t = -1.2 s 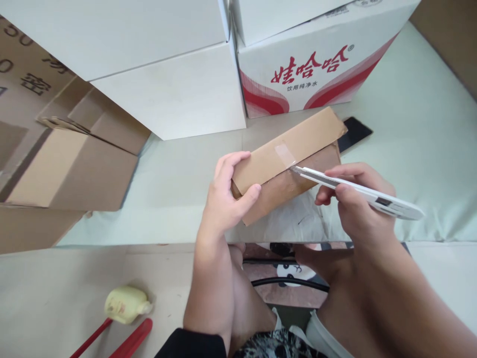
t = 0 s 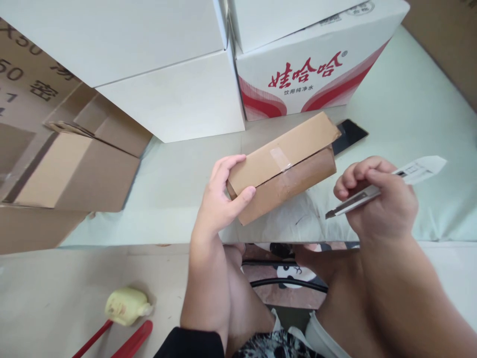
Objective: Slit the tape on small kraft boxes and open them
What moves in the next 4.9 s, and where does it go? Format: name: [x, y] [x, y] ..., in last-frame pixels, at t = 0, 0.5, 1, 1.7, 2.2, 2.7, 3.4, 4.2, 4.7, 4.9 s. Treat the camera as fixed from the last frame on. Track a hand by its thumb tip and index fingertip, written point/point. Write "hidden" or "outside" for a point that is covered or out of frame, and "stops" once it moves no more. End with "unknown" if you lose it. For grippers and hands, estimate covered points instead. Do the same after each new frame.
small taped kraft box: [283, 168] [283, 169] [272, 167] [276, 168] [278, 168] [278, 169] [278, 166] stops
white utility knife: [386, 186] [356, 180] [353, 179] [350, 177] [359, 179] [386, 180] [378, 181] [365, 177] [362, 182] [356, 182]
left hand: [257, 189]/[246, 159] [256, 190]/[245, 159] [240, 180]/[226, 157] [241, 183]/[212, 181] [245, 184]/[215, 183] [245, 182]/[216, 182] stops
right hand: [356, 166]/[362, 182] [327, 169]/[330, 156] [320, 175]/[322, 159] [320, 176]/[326, 158] [329, 172]/[333, 164] [379, 155]/[371, 175] [414, 141]/[355, 177] [383, 150]/[347, 179] [352, 166]/[350, 176] [344, 166]/[343, 171]

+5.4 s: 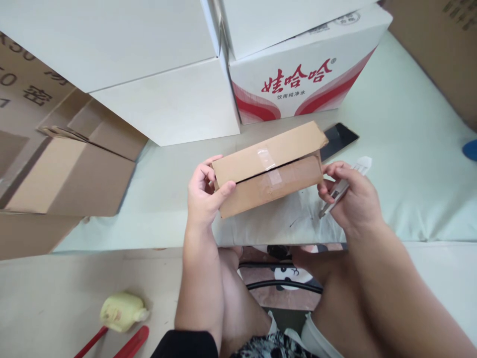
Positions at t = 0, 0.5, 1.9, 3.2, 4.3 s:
left hand: [236, 184]/[209, 183] [236, 183]/[210, 183] [235, 184]/[210, 183] [235, 183]/[209, 183] [234, 183]/[225, 167]
right hand: [331, 170]/[331, 175] [331, 171]/[332, 175] [330, 170]/[331, 174] [347, 157]/[333, 174] [328, 172]/[320, 189]

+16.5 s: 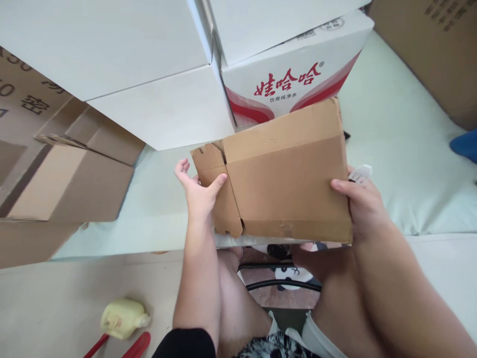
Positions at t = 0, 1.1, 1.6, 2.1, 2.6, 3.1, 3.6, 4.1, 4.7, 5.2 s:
small taped kraft box: [279, 177] [305, 98] outside [404, 55] [384, 98] stops
white utility knife: [359, 175] [372, 177] [466, 171] [397, 135] [371, 136] [330, 164] [239, 186] [67, 186] [121, 193] [263, 203]
small kraft box with notched flaps: [71, 184] [71, 184] [71, 184] [71, 184] [71, 184] [71, 184] [71, 184] [76, 193] [117, 187] [239, 172]
left hand: [227, 175]/[188, 159] [211, 166]/[193, 159] [232, 168]/[228, 163] [251, 174]/[251, 171] [246, 174]/[246, 172] [226, 189]/[228, 188] [172, 195]/[163, 198] [137, 208]/[127, 213] [39, 266]/[26, 280] [181, 192]/[182, 185]
right hand: [325, 181]/[321, 172] [335, 167]/[350, 181] outside/[460, 147] [382, 128]/[381, 143] [361, 137]/[361, 128] [317, 163]/[316, 154] [226, 184]/[228, 179] [76, 188]/[43, 188] [120, 192]/[114, 194] [253, 199]/[242, 194]

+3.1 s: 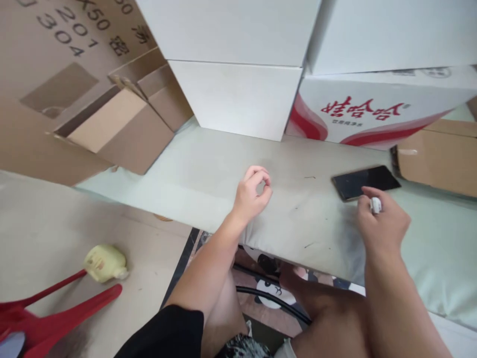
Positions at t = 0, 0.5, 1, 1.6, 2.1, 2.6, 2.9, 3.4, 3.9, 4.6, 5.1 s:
white utility knife: [376, 205] [281, 190] [124, 128] [173, 154] [315, 218] [352, 246] [432, 257] [426, 214] [432, 227] [405, 210] [388, 210]
small kraft box with notched flaps: [119, 131] [119, 131] [122, 136] [162, 146] [294, 178] [328, 194] [321, 189] [308, 179] [313, 180] [309, 180] [307, 181]
left hand: [264, 188]/[268, 188] [214, 174]/[207, 173] [177, 172]/[168, 173] [95, 193]/[84, 201] [240, 176]/[241, 169] [283, 185]/[301, 191] [277, 183]/[300, 167] [266, 178]/[285, 154] [280, 194]/[284, 142] [291, 176]/[279, 157] [287, 177]/[277, 163]
right hand: [363, 198]/[361, 189] [268, 184]/[269, 179] [131, 133]/[105, 122] [172, 152]/[165, 152] [302, 210]/[293, 201] [340, 230]/[320, 219] [392, 227]/[375, 218] [404, 194]/[389, 193] [402, 211]/[383, 198] [373, 196]/[389, 177] [365, 197]/[367, 180]

